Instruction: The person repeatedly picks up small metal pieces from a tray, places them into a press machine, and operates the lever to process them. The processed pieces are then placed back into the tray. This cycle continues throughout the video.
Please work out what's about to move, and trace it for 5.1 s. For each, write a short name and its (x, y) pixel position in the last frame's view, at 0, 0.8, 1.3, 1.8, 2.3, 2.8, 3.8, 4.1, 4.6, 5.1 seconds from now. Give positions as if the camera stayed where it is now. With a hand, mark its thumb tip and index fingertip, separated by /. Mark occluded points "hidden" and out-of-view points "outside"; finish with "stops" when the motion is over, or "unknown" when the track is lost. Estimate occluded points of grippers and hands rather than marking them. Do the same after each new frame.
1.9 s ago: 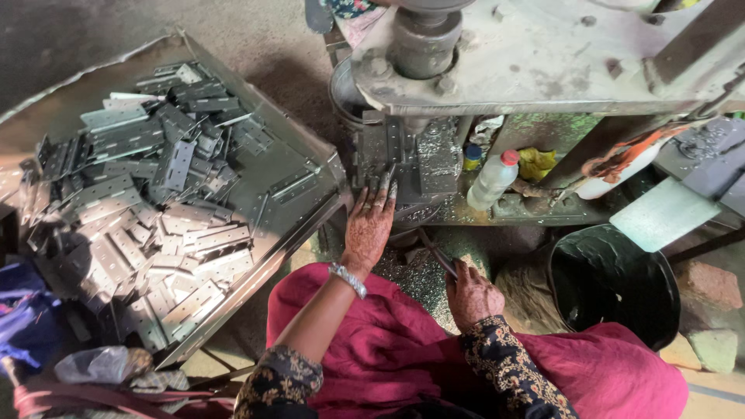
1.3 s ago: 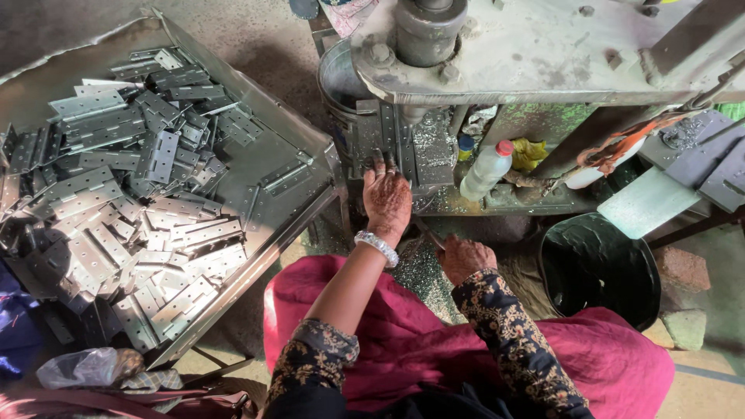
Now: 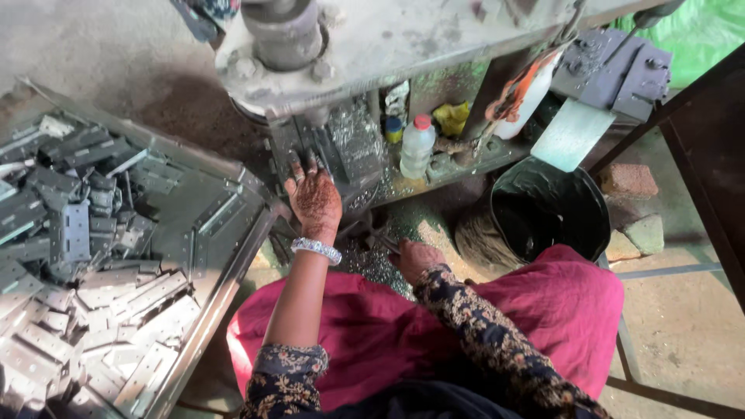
bent metal press lever: (385, 242) (386, 233) hidden hidden hidden (380, 219) (368, 229) (377, 245) (374, 235) (378, 243)
steel hinge: (312, 145) (292, 141) hidden hidden hidden (327, 182) (321, 154) (322, 152) (314, 141) (312, 133)
left hand: (327, 183)/(320, 170) (309, 163)/(302, 151) (363, 220)/(348, 202) (374, 223)/(358, 202) (356, 220)/(339, 200) (327, 206)/(329, 186) (343, 175)/(331, 168) (338, 170)/(330, 162) (333, 172)/(324, 158) (331, 158)/(321, 148)
right hand: (387, 256)/(402, 249) (381, 258)/(389, 253) (339, 216)/(345, 198) unknown

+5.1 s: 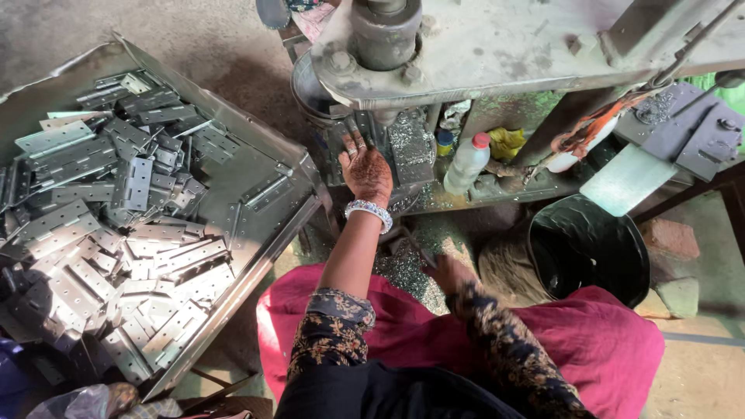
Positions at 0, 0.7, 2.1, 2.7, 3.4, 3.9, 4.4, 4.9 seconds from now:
bent metal press lever: (418, 249) (429, 210) (429, 210) (429, 210) (427, 213) (426, 229) (426, 234) (416, 227)
steel hinge: hidden hidden hidden hidden hidden (227, 245) (342, 187) (375, 165)
left hand: (377, 159)/(369, 148) (293, 200)/(262, 180) (309, 202)/(280, 183) (304, 193)/(277, 179) (231, 246)/(226, 237) (239, 247)/(224, 237) (328, 194)/(329, 179) (396, 186)/(376, 169)
right hand: (420, 262)/(436, 257) (447, 175)/(490, 168) (454, 148)/(453, 153) (498, 174)/(489, 161) (455, 197)/(449, 191) (454, 228)/(456, 226) (451, 234)/(449, 229) (427, 241)/(440, 234)

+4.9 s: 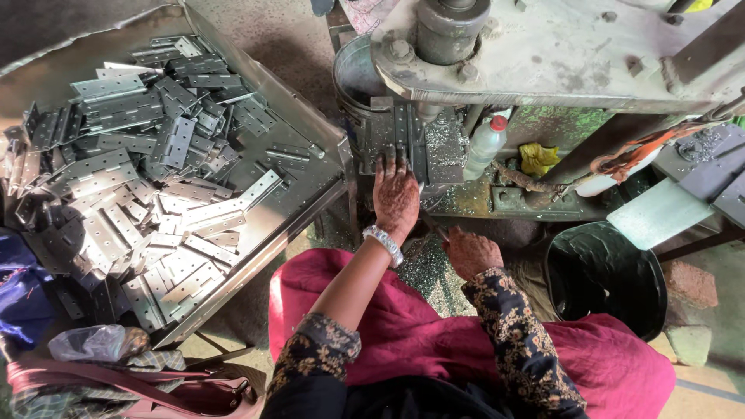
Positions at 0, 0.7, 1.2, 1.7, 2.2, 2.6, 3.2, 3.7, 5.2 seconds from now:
bent metal press lever: (435, 227) (438, 236) (439, 247) (437, 251) (440, 250) (434, 228) (436, 228) (440, 233) (444, 244)
steel hinge: (403, 161) (408, 149) (404, 137) (402, 128) (399, 126) (412, 169) (409, 154) (405, 145) (408, 127)
left hand: (421, 184)/(404, 165) (423, 179)/(405, 163) (418, 169)/(408, 155) (412, 161)/(406, 146) (411, 150)/(406, 139) (411, 187)/(415, 171) (421, 182)/(409, 177) (420, 169)/(409, 157) (400, 164)/(393, 148)
right hand: (443, 243)/(456, 238) (438, 257)/(457, 258) (438, 257)/(455, 262) (439, 259)/(454, 263) (437, 265)/(453, 263) (445, 226)/(456, 223) (435, 240)/(454, 241) (442, 255)/(461, 255) (447, 262)/(460, 260)

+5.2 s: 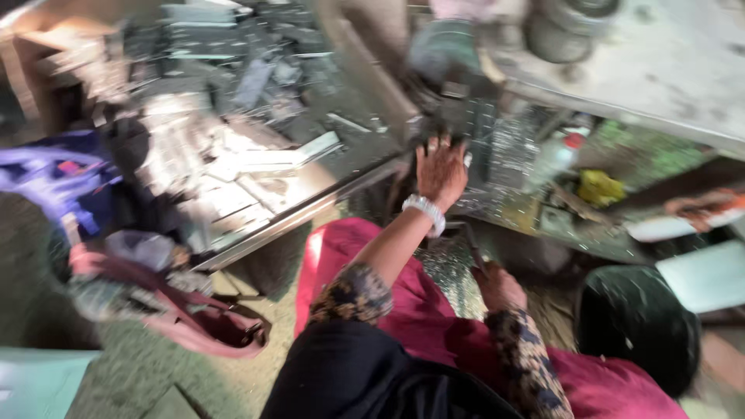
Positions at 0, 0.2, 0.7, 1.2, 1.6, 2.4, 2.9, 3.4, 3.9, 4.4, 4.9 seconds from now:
steel hinge: (317, 148) (307, 156) (438, 162) (462, 163) (467, 141) (470, 131) (470, 123) (475, 145) (469, 155) (468, 146) (468, 137)
left hand: (453, 158)/(451, 141) (354, 162)/(348, 146) (431, 163)/(428, 156) (457, 186)/(454, 166) (471, 178)/(461, 157) (471, 160)/(468, 145) (472, 157)/(466, 140) (486, 158)/(481, 151) (472, 179)/(461, 176) (470, 166)/(463, 161) (466, 160)/(463, 143)
right hand: (471, 268)/(484, 270) (479, 255)/(498, 257) (471, 253)/(488, 253) (469, 250)/(484, 246) (464, 263)/(478, 270) (465, 264)/(481, 269) (467, 262)/(485, 265) (467, 252)/(484, 250) (468, 257)/(487, 258) (465, 262)/(480, 269) (465, 266)/(481, 274)

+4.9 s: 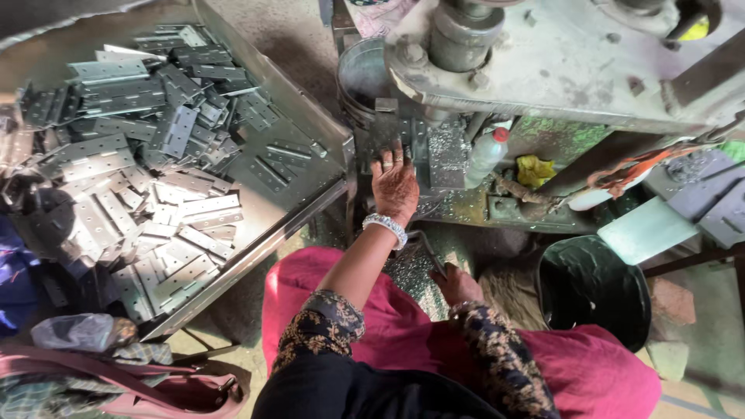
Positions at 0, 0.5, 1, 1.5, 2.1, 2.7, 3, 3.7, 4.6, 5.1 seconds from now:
bent metal press lever: (430, 253) (437, 247) (442, 243) (445, 240) (440, 239) (434, 240) (434, 238) (433, 249) (434, 254) (430, 238)
steel hinge: (406, 145) (409, 134) (410, 130) (410, 130) (410, 130) (410, 130) (410, 130) hidden hidden hidden
steel hinge: (270, 173) (270, 173) (270, 173) (259, 167) (270, 201) (402, 162) (407, 172) (408, 150) (409, 129) (421, 164)
left hand: (412, 166)/(405, 150) (412, 162)/(406, 151) (399, 175)/(395, 162) (313, 185)/(273, 157) (259, 183)/(249, 181) (404, 173)/(403, 153) (426, 195)/(406, 164) (421, 178)/(411, 159) (416, 159)/(410, 147) (419, 180)/(426, 166)
right hand: (433, 267)/(449, 271) (436, 261)/(453, 260) (440, 262)/(455, 260) (443, 257)/(462, 256) (439, 254)/(459, 254) (433, 257)/(452, 255) (434, 251)/(454, 247) (434, 265)/(450, 267) (435, 267)/(450, 267) (432, 252)/(449, 252)

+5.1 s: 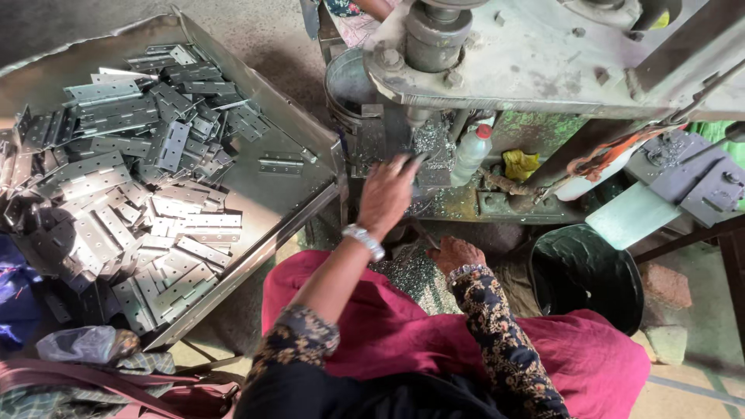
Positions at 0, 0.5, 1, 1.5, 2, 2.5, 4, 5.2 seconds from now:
bent metal press lever: (425, 237) (432, 237) (427, 251) (430, 255) (428, 253) (429, 253) (432, 243) (430, 255)
steel hinge: (410, 165) (401, 174) (402, 160) (401, 154) (395, 148) (399, 138) (398, 129) hidden
steel hinge: (281, 165) (281, 165) (281, 165) (281, 165) (281, 165) (281, 165) (396, 176) (398, 140)
left hand: (409, 181)/(415, 167) (413, 193)/(400, 187) (409, 183)/(404, 179) (412, 177)/(401, 166) (404, 170)/(397, 158) (406, 169)/(398, 156) (414, 198)/(400, 181) (407, 169)/(399, 154)
right hand: (427, 251)/(445, 250) (429, 250)/(445, 245) (432, 266)/(448, 263) (433, 265)/(448, 265) (426, 264)/(443, 265) (430, 270)/(447, 268) (432, 254)/(445, 245) (432, 264)/(450, 265)

